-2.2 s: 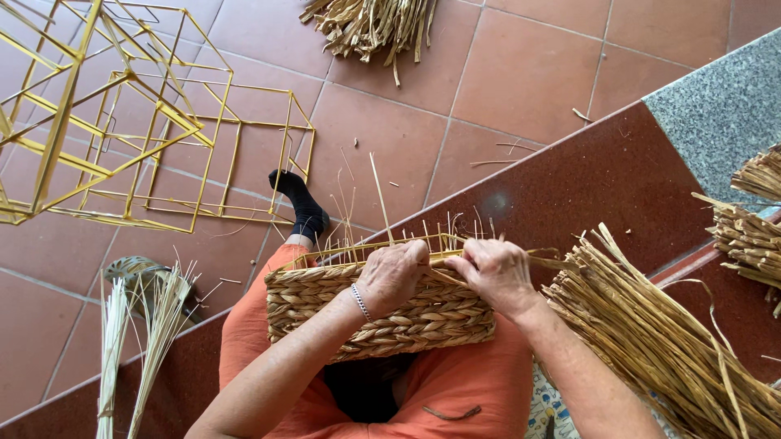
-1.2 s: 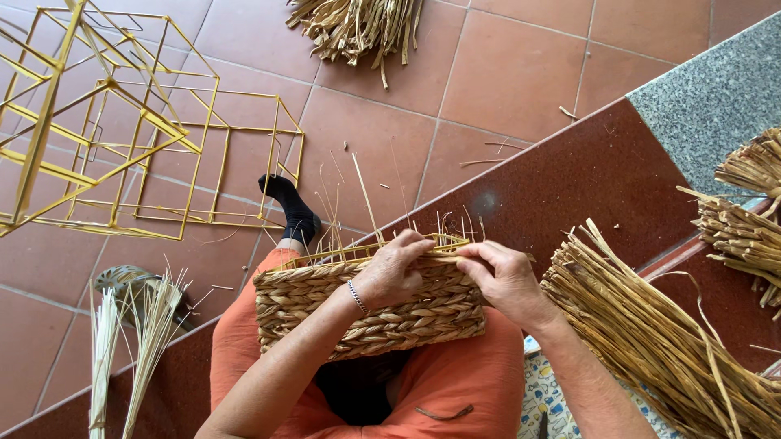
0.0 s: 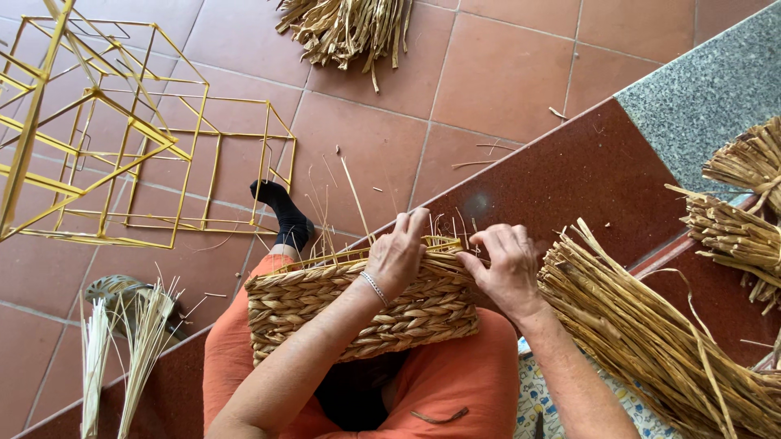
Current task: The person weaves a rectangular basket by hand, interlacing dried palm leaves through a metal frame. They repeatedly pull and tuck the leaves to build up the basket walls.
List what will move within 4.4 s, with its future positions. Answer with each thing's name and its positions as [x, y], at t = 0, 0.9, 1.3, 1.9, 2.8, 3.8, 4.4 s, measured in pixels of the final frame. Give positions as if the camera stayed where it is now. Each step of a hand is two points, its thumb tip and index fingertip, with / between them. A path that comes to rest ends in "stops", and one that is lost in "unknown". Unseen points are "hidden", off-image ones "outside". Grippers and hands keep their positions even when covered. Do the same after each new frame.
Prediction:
dried palm leaf weaving strands: [449, 249] [459, 255] [497, 269] [487, 267] [471, 311] [494, 340] [472, 273]
left hand: [417, 245]/[422, 221] [450, 270]/[440, 261] [432, 268]/[435, 263] [436, 253]/[430, 253] [424, 286]/[417, 286] [453, 293]/[449, 290] [457, 292]/[445, 285]
right hand: [455, 258]/[474, 253] [457, 246]/[452, 239] [446, 253]/[462, 250] [527, 258]/[540, 261] [483, 340]/[486, 330] [537, 396]/[536, 385] [463, 323]/[464, 317]

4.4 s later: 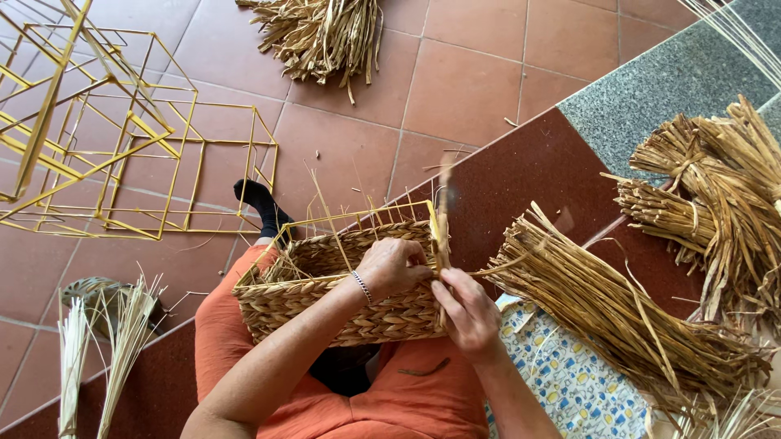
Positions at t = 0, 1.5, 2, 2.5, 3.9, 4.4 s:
dried palm leaf weaving strands: [442, 250] [423, 241] [449, 258] [416, 308] [409, 254] [412, 251]
left hand: [430, 272]/[419, 267] [418, 281]/[422, 271] [408, 276]/[405, 275] [415, 256]/[414, 263] [399, 201]/[397, 196] [418, 272]/[400, 277]
right hand: [436, 292]/[436, 283] [439, 284]/[438, 274] [443, 268]/[436, 268] [426, 287]/[435, 269] [436, 289]/[426, 261] [420, 291]/[423, 257]

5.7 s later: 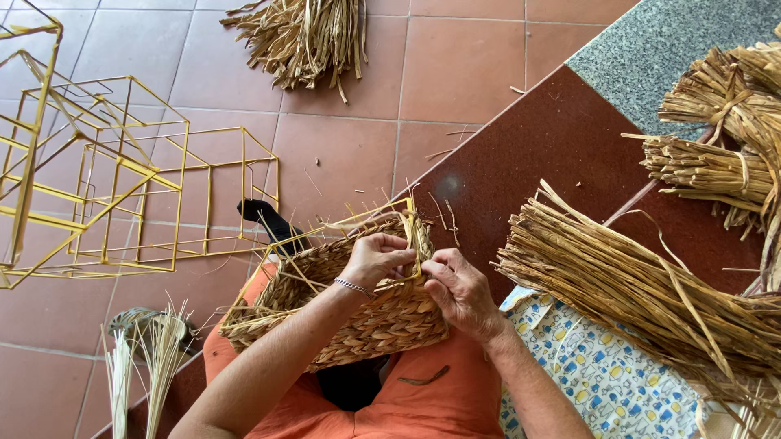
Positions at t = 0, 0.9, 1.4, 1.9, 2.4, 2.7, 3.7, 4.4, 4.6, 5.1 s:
woven basket with yellow metal frame: [338, 293] [340, 292] [340, 292] [341, 288] [343, 288] [344, 287] [352, 289] [359, 286] [362, 281] [366, 277]
dried palm leaf weaving strands: [411, 250] [417, 259] [420, 261] [436, 256] [434, 253] [456, 255] [459, 255] [372, 315] [368, 311] [332, 365]
left hand: [412, 252]/[405, 246] [413, 258]/[403, 242] [418, 251]/[423, 243] [403, 285]/[402, 268] [425, 273]/[419, 262] [419, 267]/[418, 266] [410, 251]/[404, 251] [297, 304]/[301, 304] [308, 300]/[309, 297] [320, 291]/[321, 285]
right hand: [426, 281]/[422, 268] [427, 269]/[425, 262] [434, 265]/[432, 263] [466, 254]/[465, 255] [466, 267]/[452, 252] [477, 261]/[478, 261] [500, 260]/[501, 253] [428, 323]/[428, 312] [402, 334]/[413, 302] [302, 342]/[296, 334]

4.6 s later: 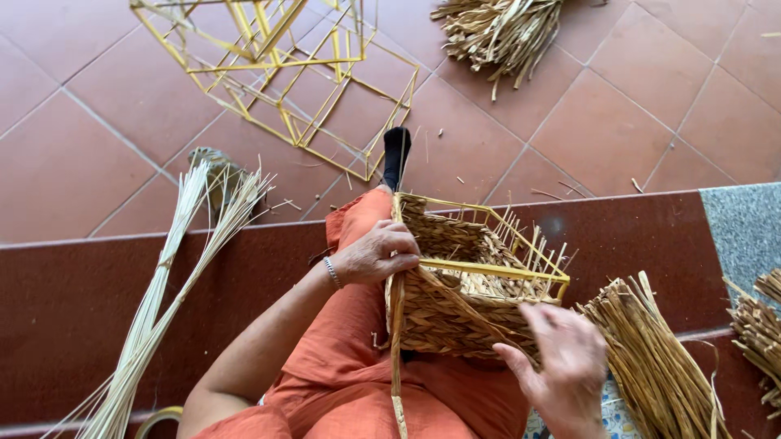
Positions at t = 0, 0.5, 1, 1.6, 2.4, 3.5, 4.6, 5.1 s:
dried palm leaf weaving strands: [461, 305] [408, 329] [446, 269] [447, 283] [451, 294] [502, 315] [450, 294] [462, 301]
left hand: [415, 264]/[413, 260] [428, 262]/[426, 256] [418, 269]/[424, 262] [444, 294]/[446, 277] [428, 270]/[427, 268] [436, 287]/[446, 287] [435, 282]/[451, 283] [443, 284]/[462, 282]
right hand: [506, 346]/[531, 327] [398, 295]/[401, 287] [466, 276]/[465, 267] [459, 294]/[467, 283] [463, 288]/[474, 286] [530, 321]/[532, 308] [446, 307]/[455, 297] [443, 296]/[453, 285]

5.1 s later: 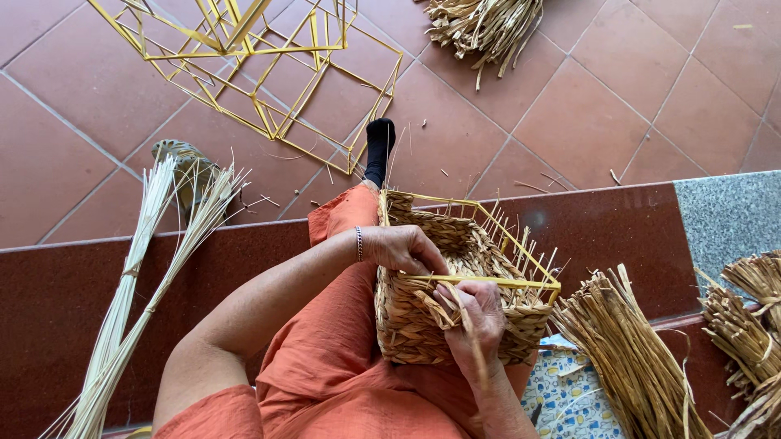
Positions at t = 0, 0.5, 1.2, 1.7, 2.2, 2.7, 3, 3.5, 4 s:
dried palm leaf weaving strands: [449, 299] [435, 295] [429, 299] [419, 263] [449, 261] [450, 291] [462, 293] [458, 304] [462, 319]
left hand: [429, 281]/[448, 278] [416, 243]/[412, 244] [408, 273]/[421, 274] [436, 217]/[395, 206] [442, 275]/[436, 269] [466, 279]/[459, 284] [490, 248]/[490, 258] [423, 290]/[418, 279] [441, 315]/[445, 276]
right hand: [430, 295]/[440, 285] [433, 311]/[448, 303] [430, 309]/[444, 304] [429, 308]/[427, 296] [435, 314]/[433, 313] [448, 312]/[456, 310] [463, 308]/[479, 291] [484, 308]/[489, 305] [479, 345]/[475, 336]

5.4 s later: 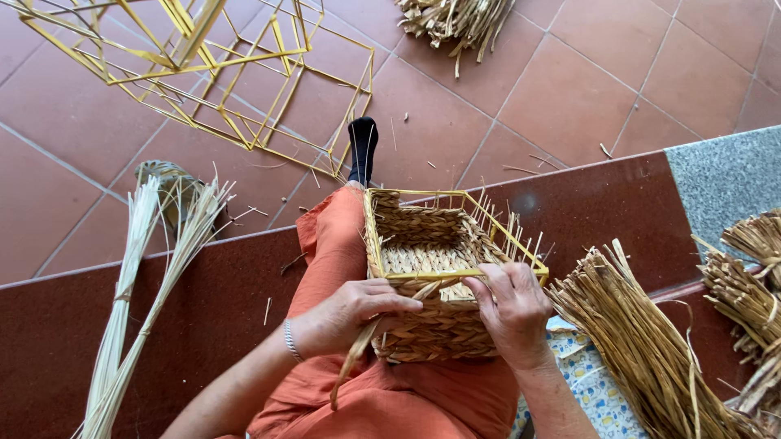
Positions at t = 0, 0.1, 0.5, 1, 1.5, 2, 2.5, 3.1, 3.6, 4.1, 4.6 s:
dried palm leaf weaving strands: [397, 307] [400, 306] [418, 307] [422, 300] [433, 264] [416, 311] [414, 314] [411, 315] [408, 318] [410, 319] [404, 324]
left hand: [399, 328]/[419, 307] [388, 315]/[414, 294] [468, 275]/[472, 273] [442, 250]/[437, 250] [438, 234]/[444, 236] [420, 279]/[418, 272] [417, 279]/[415, 276] [406, 291]/[409, 286] [409, 308]/[396, 299] [405, 299]/[399, 290] [406, 288]/[399, 281]
right hand: [466, 280]/[483, 271] [470, 279]/[483, 273] [463, 275]/[489, 271] [439, 301]/[437, 278] [441, 309]/[426, 283] [428, 310]/[423, 289] [422, 311]/[418, 294] [418, 313]/[414, 295] [416, 312]/[414, 295] [418, 311]/[418, 296] [417, 302]/[424, 292]

